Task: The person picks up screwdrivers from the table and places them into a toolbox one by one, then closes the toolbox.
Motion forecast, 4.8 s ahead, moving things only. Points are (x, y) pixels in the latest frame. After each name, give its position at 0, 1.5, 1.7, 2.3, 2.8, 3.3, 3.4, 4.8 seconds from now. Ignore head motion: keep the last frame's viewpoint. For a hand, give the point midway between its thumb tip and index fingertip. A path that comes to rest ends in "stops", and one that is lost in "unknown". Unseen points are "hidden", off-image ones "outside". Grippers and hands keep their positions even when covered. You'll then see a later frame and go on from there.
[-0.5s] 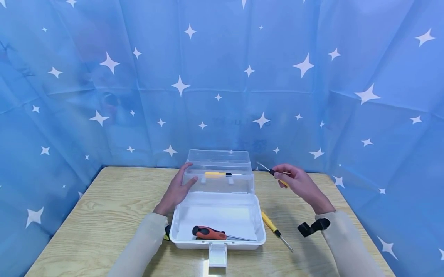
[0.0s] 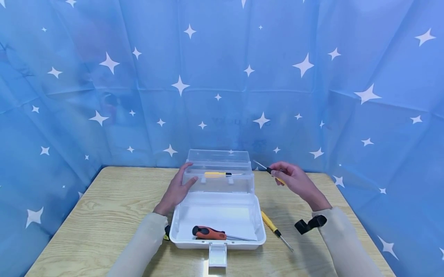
yellow and black screwdriver: (271, 172) (249, 163) (246, 162) (236, 161) (230, 162) (226, 164) (225, 164) (220, 168)
right hand: (276, 172) (253, 162) (251, 160) (242, 160) (236, 161) (231, 162) (230, 163) (226, 167)

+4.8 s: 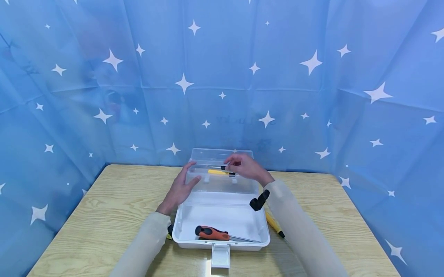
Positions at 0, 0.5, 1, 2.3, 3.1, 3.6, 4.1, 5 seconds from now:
right hand: (230, 167) (229, 168) (230, 169) (230, 168) (232, 167) (234, 166) (239, 164) (255, 169)

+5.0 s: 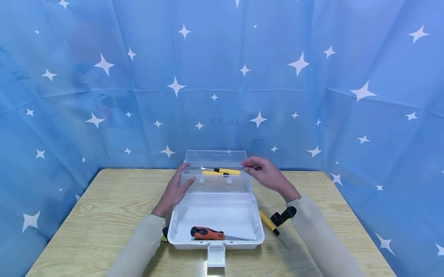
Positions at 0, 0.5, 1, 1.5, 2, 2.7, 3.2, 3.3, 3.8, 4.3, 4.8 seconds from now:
right hand: (248, 168) (256, 173) (266, 177) (276, 182) (283, 187) (285, 197) (283, 204) (282, 206) (279, 211) (276, 213) (273, 216)

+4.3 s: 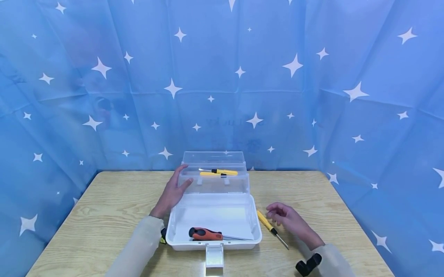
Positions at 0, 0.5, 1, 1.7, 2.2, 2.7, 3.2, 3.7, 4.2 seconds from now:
right hand: (273, 212) (271, 216) (269, 218) (268, 219) (268, 219) (268, 219) (269, 218) (270, 217) (272, 216)

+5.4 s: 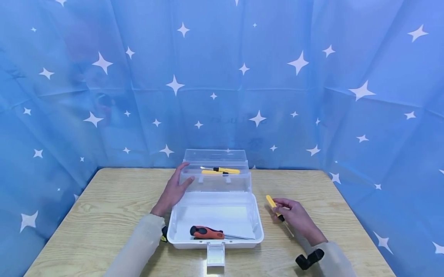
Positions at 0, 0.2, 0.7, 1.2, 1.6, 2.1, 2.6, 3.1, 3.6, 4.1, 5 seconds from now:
yellow and black screwdriver: (278, 212) (278, 211) (279, 209) (282, 204) (282, 199) (282, 192) (279, 188) (276, 185) (269, 181) (266, 179) (257, 173)
right hand: (279, 204) (279, 203) (279, 201) (281, 195) (282, 189) (283, 184) (279, 180) (275, 177) (269, 175) (265, 172) (257, 168)

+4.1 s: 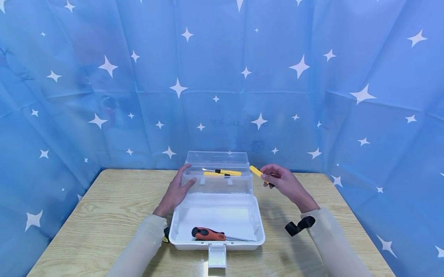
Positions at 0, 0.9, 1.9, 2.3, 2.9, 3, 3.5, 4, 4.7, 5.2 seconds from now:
yellow and black screwdriver: (267, 181) (258, 175) (244, 165) (240, 163) (234, 164) (233, 164) (229, 165) (226, 166) stops
right hand: (266, 174) (258, 170) (244, 161) (240, 159) (233, 160) (232, 161) (228, 164) (226, 165) stops

